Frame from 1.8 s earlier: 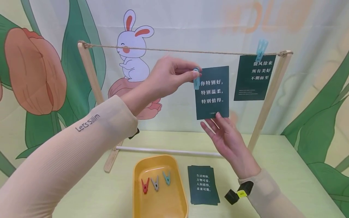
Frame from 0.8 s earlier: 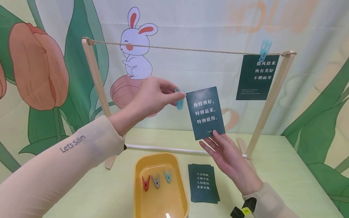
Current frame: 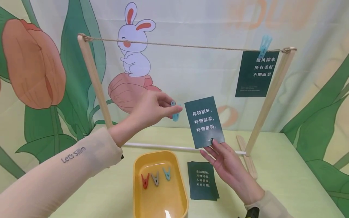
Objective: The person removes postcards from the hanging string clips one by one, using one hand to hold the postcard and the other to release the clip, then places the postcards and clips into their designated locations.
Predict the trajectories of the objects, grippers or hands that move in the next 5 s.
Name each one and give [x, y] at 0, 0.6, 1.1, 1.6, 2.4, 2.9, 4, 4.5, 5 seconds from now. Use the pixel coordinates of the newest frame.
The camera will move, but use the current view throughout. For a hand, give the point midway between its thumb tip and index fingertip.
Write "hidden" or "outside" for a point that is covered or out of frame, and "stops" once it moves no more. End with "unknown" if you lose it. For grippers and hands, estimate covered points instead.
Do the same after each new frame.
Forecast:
dark green postcard with centered text: [204, 123] [204, 135] [203, 143] [205, 152] [209, 164] [210, 170] [209, 174] stops
teal clothespin: [175, 111] [165, 131] [160, 142] [157, 153] [156, 169] [153, 178] [154, 192] [153, 197] [150, 198]
left hand: [174, 109] [165, 126] [161, 135] [159, 145] [158, 158] [157, 166] [156, 178] [152, 180] [153, 179]
right hand: [204, 134] [204, 144] [203, 150] [204, 157] [207, 166] [207, 171] [207, 178] [207, 184] [206, 186]

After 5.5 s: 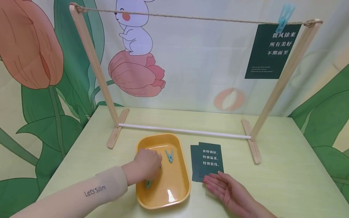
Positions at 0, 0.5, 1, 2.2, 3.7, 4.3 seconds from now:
left hand: [154, 160] [156, 151] [167, 138] [200, 92] [256, 32] [270, 19]
right hand: [207, 167] [207, 163] [207, 152] [218, 121] [244, 86] [250, 80]

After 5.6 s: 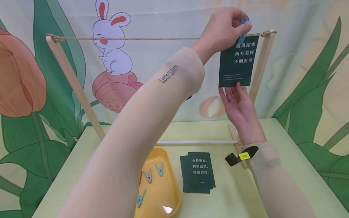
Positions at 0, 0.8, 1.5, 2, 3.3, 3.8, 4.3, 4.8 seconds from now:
dark green postcard with right-aligned text and fine print: [238, 61] [235, 63] [231, 69] [224, 74] [200, 106] [196, 120] [193, 134] [195, 149]
light blue clothespin: [243, 30] [241, 26] [224, 26] [207, 50] [170, 93] [163, 111] [158, 127] [153, 147]
left hand: [237, 34] [234, 28] [220, 31] [204, 52] [170, 92] [163, 108] [159, 122] [155, 140]
right hand: [227, 83] [225, 85] [223, 91] [219, 95] [204, 120] [200, 130] [197, 141] [196, 154]

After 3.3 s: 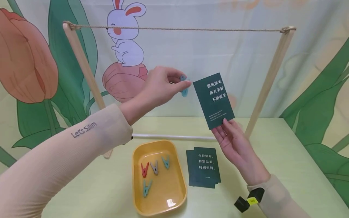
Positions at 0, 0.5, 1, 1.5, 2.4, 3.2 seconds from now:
dark green postcard with right-aligned text and fine print: [214, 101] [209, 115] [205, 129] [205, 144] [205, 160] [206, 165]
light blue clothespin: [184, 87] [175, 105] [170, 120] [163, 140] [161, 168] [159, 183]
left hand: [184, 86] [175, 102] [170, 115] [164, 133] [162, 158] [158, 170]
right hand: [214, 116] [209, 126] [205, 136] [204, 149] [203, 162] [205, 166]

